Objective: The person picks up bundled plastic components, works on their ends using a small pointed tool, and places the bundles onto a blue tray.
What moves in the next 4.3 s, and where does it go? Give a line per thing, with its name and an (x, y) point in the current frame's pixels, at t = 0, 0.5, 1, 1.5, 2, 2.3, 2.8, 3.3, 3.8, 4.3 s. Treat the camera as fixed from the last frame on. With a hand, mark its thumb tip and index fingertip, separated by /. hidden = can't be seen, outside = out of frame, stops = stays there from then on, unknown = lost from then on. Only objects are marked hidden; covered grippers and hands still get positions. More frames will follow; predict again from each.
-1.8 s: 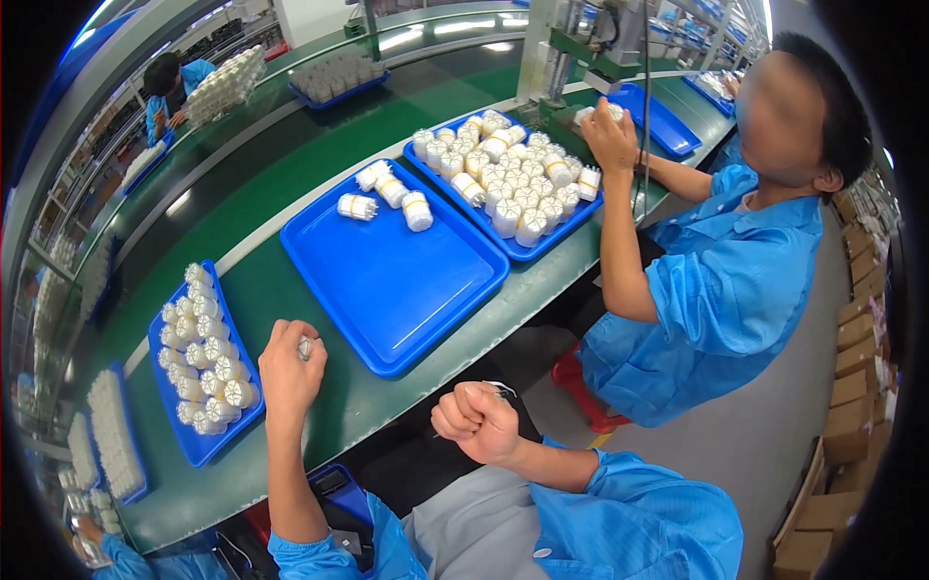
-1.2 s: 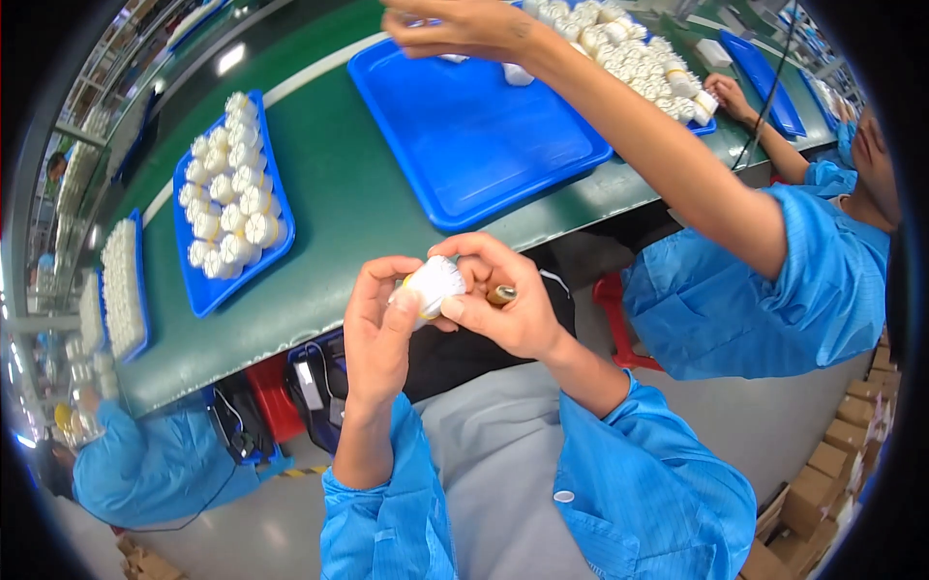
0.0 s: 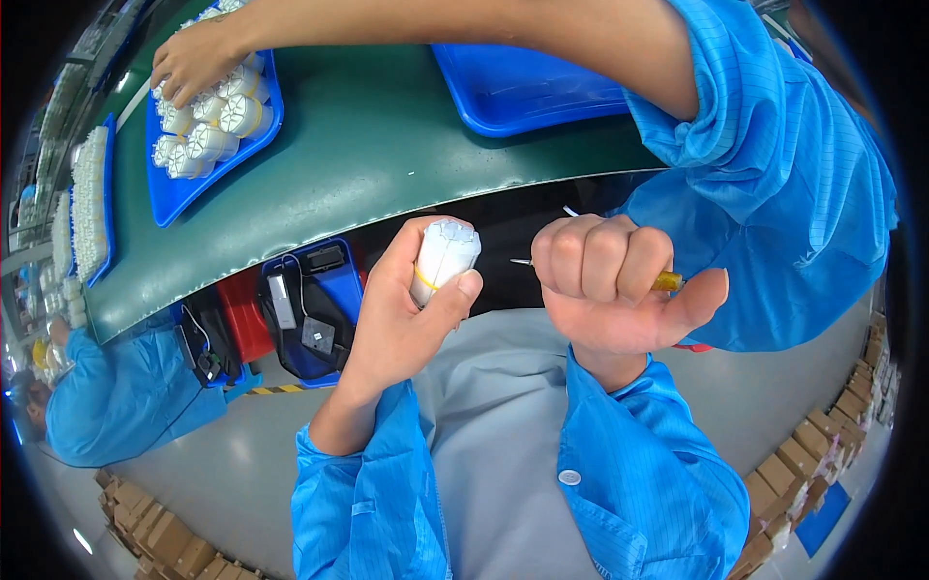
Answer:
yellow-handled pointed tool: (610, 273) (590, 280) (607, 272) (634, 269) (632, 272) (630, 302) (615, 322) (595, 301) (598, 289) (575, 275)
white plastic bundle with yellow band: (444, 261) (446, 273) (431, 262) (469, 314) (486, 302) (474, 291) (491, 294) (485, 287) (470, 274) (473, 275)
left hand: (476, 277)/(464, 235) (478, 294)/(446, 242) (403, 288)/(455, 215) (491, 355)/(473, 299) (510, 304)/(521, 298) (484, 288)/(496, 262) (495, 291)/(505, 248) (483, 286)/(495, 248) (487, 280)/(476, 236) (490, 280)/(478, 233)
right hand: (743, 287)/(632, 298) (729, 290)/(616, 305) (741, 279)/(634, 296) (757, 280)/(655, 297) (762, 292)/(657, 300) (762, 326)/(665, 331) (743, 361)/(639, 353) (710, 294)/(618, 326) (720, 291)/(632, 315) (675, 249)/(601, 298)

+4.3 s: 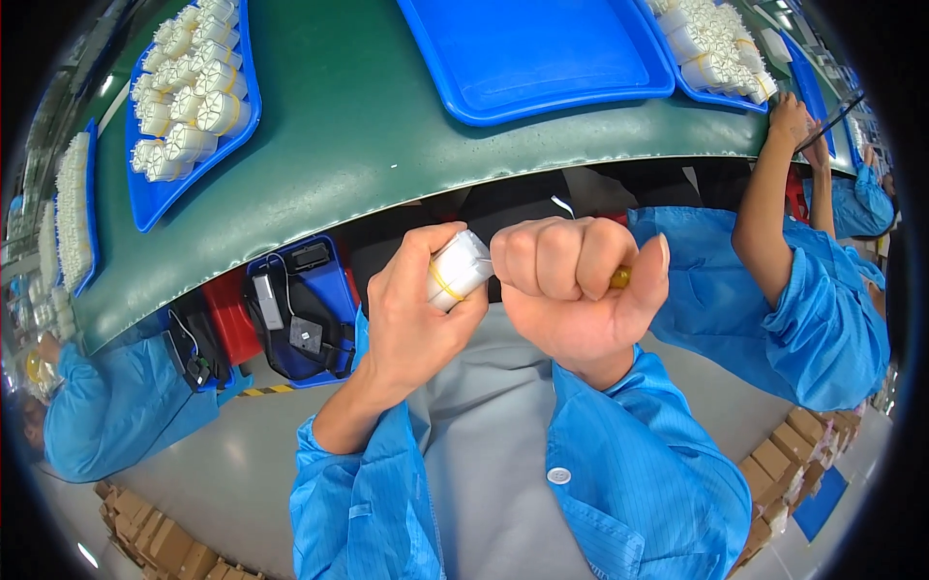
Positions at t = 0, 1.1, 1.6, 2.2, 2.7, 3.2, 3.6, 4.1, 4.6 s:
yellow-handled pointed tool: (566, 270) (596, 257) (604, 250) (613, 233) (693, 186) (700, 161) (698, 143) (704, 149) (692, 152)
white plastic bundle with yellow band: (457, 270) (454, 262) (452, 267) (135, 247) (139, 163) (149, 161) stops
white plastic bundle with yellow band: hidden hidden hidden outside outside outside outside outside (362, 70)
left hand: (475, 275)/(460, 225) (490, 290)/(486, 229) (466, 285)/(454, 209) (144, 249)/(112, 209) (152, 166)/(131, 144) (105, 144)/(74, 113) outside outside (408, 53)/(385, 26)
right hand: (675, 242)/(594, 294) (702, 215)/(637, 276) (709, 216)/(645, 271) (720, 197)/(655, 254) (728, 152)/(679, 199) (707, 124)/(668, 177) (682, 94)/(669, 155) (694, 101)/(677, 158) (673, 98)/(658, 162)

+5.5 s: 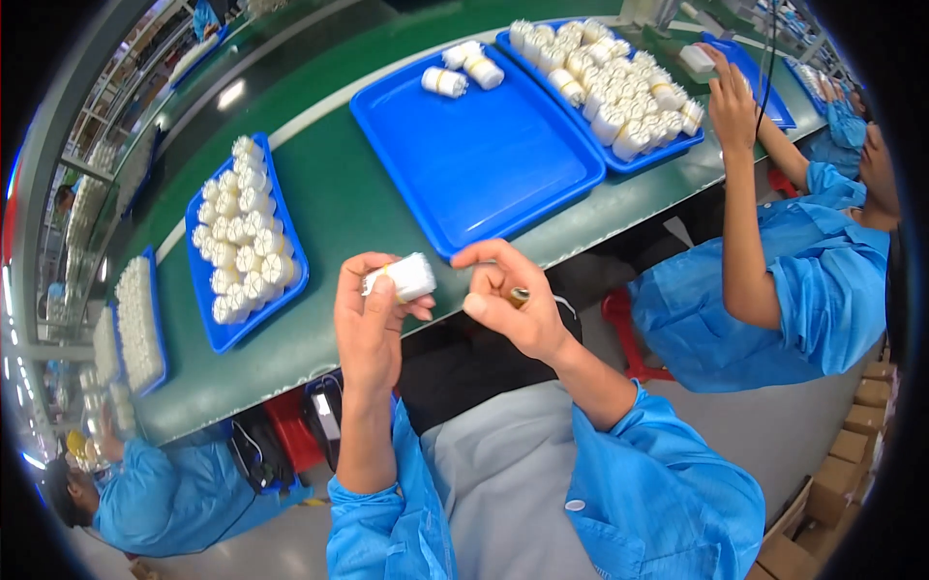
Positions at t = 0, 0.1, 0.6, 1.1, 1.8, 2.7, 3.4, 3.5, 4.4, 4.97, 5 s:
yellow-handled pointed tool: (517, 296) (490, 301) (505, 298) (510, 293) (521, 287) (526, 365) (497, 355) (499, 351) (491, 359) (498, 325) (498, 325)
white plastic bundle with yellow band: (401, 280) (417, 294) (423, 327) (423, 344) (450, 373) (456, 360) (459, 354) (460, 355) (454, 355) (441, 347) (442, 347)
left hand: (382, 275)/(387, 259) (396, 291)/(399, 271) (437, 342)/(430, 304) (425, 356)/(433, 308) (469, 363)/(454, 350) (446, 353)/(441, 329) (439, 355)/(438, 326) (441, 357)/(440, 329) (446, 364)/(434, 335) (453, 353)/(440, 335) (454, 353)/(440, 336)
right hand: (475, 292)/(467, 270) (443, 317)/(435, 266) (464, 305)/(448, 280) (484, 289)/(459, 284) (496, 273)/(467, 281) (620, 358)/(550, 385) (564, 338)/(517, 376) (562, 311)/(519, 365) (552, 337)/(512, 374) (557, 276)/(525, 332) (556, 277)/(525, 333)

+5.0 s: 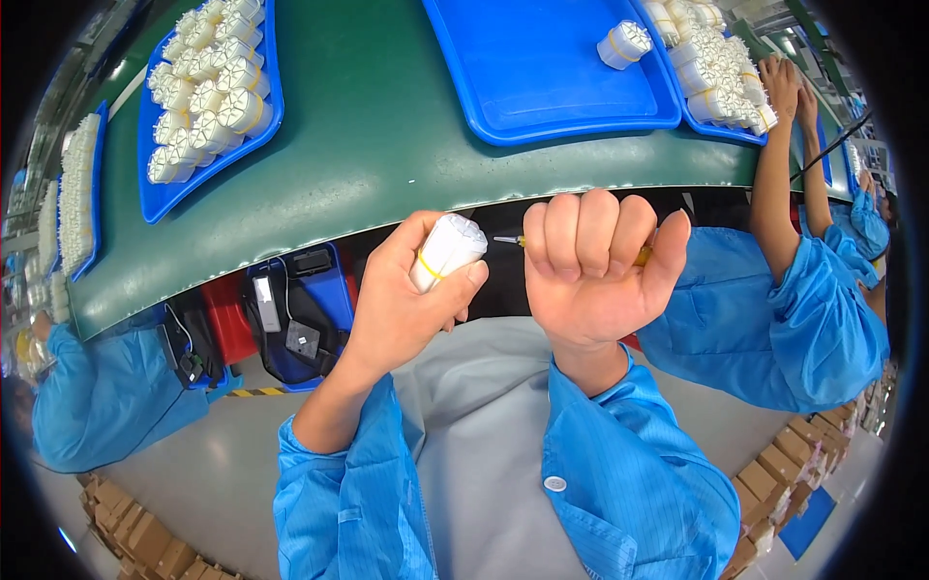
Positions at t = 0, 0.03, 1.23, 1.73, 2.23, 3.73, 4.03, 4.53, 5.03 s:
yellow-handled pointed tool: (584, 248) (585, 248) (563, 242) (543, 243) (505, 245) (593, 310) (588, 308) (588, 249) (610, 254)
white plastic bundle with yellow band: (449, 252) (450, 252) (454, 270) (465, 251) (411, 248) (446, 284) (458, 282) (276, 272) (124, 198)
left hand: (486, 268)/(467, 236) (488, 268)/(468, 237) (399, 229)/(482, 249) (460, 276)/(448, 214) (387, 264)/(392, 209) (476, 289)/(456, 245) (478, 290)/(463, 246) (321, 286)/(290, 212) (134, 200)/(117, 184)
right hand: (689, 214)/(623, 271) (688, 215)/(622, 272) (509, 254)/(487, 194) (469, 269)/(468, 199) (434, 273)/(434, 206) (742, 319)/(626, 341) (726, 317)/(617, 336) (717, 214)/(628, 276) (651, 208)/(599, 263)

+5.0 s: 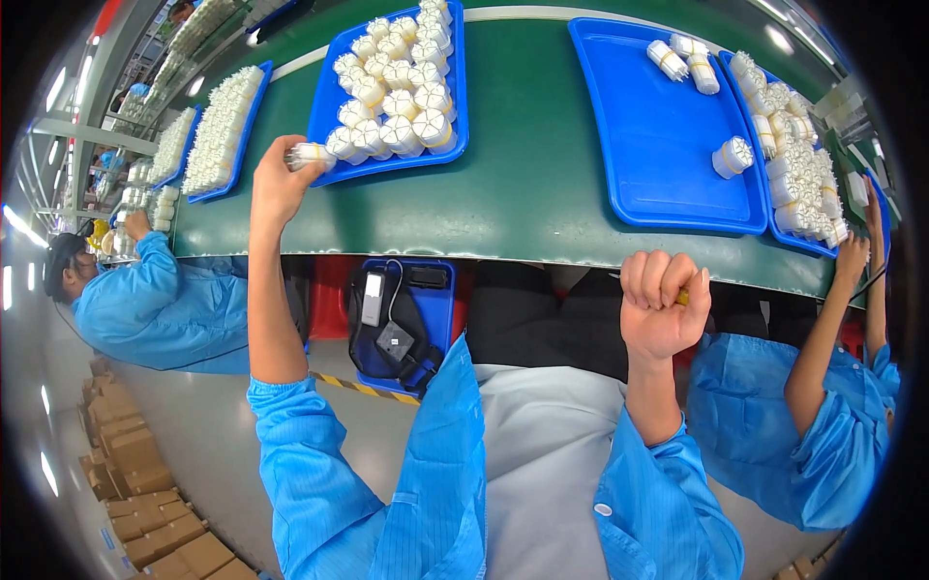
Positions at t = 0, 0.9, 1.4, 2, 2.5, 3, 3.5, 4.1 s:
yellow-handled pointed tool: (676, 296) (711, 225) (667, 282) (686, 303) (683, 304) stops
white plastic bundle with yellow band: (732, 157) (681, 182) (576, 249) (582, 277) (585, 284) (579, 295) (571, 282) (577, 293)
left hand: (314, 162)/(299, 143) (524, 239)/(501, 176) (578, 256)/(584, 221) (601, 296)/(582, 251) (573, 290)/(597, 266) (590, 307)/(579, 292) (570, 321)/(567, 258) (560, 333)/(571, 270)
right hand: (705, 268)/(668, 303) (705, 183)/(684, 175) (715, 252)/(655, 292) (763, 298)/(698, 322) (755, 293)/(690, 322) stops

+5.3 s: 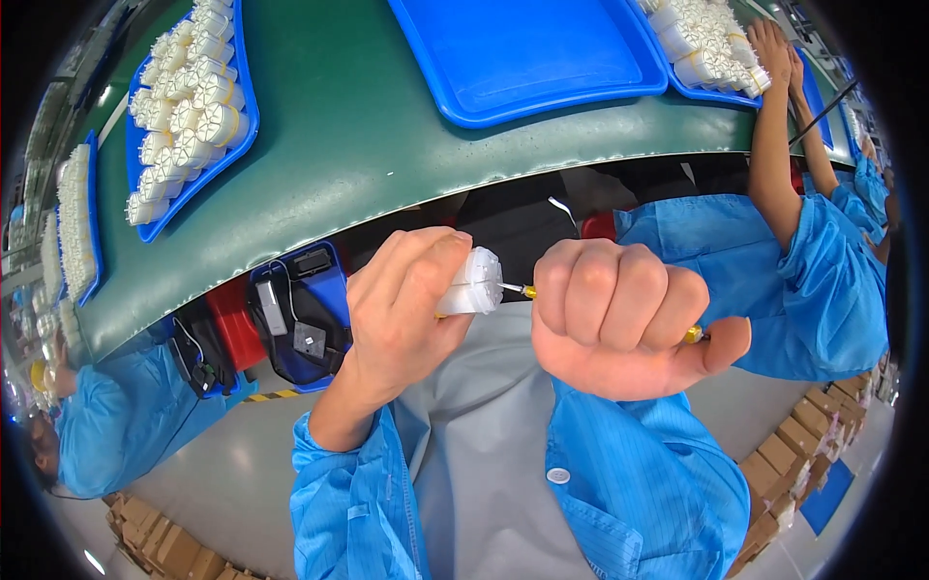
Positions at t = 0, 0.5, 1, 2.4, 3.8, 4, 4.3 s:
yellow-handled pointed tool: (610, 310) (578, 349) (580, 271) (579, 244) (583, 242) (582, 243) (565, 238)
white plastic bundle with yellow band: (469, 283) (470, 287) (457, 269) (437, 260) (428, 255) (433, 254) (401, 256)
left hand: (467, 274)/(470, 241) (464, 279)/(464, 248) (467, 275)/(458, 237) (471, 274)/(456, 235) (404, 250)/(450, 204) (399, 235)/(450, 192) (369, 245)/(423, 193)
right hand: (759, 336)/(651, 345) (713, 401)/(598, 380) (728, 272)/(616, 297) (717, 215)/(618, 258) (712, 210)/(617, 259) (711, 209)/(617, 258) (706, 199)/(606, 252)

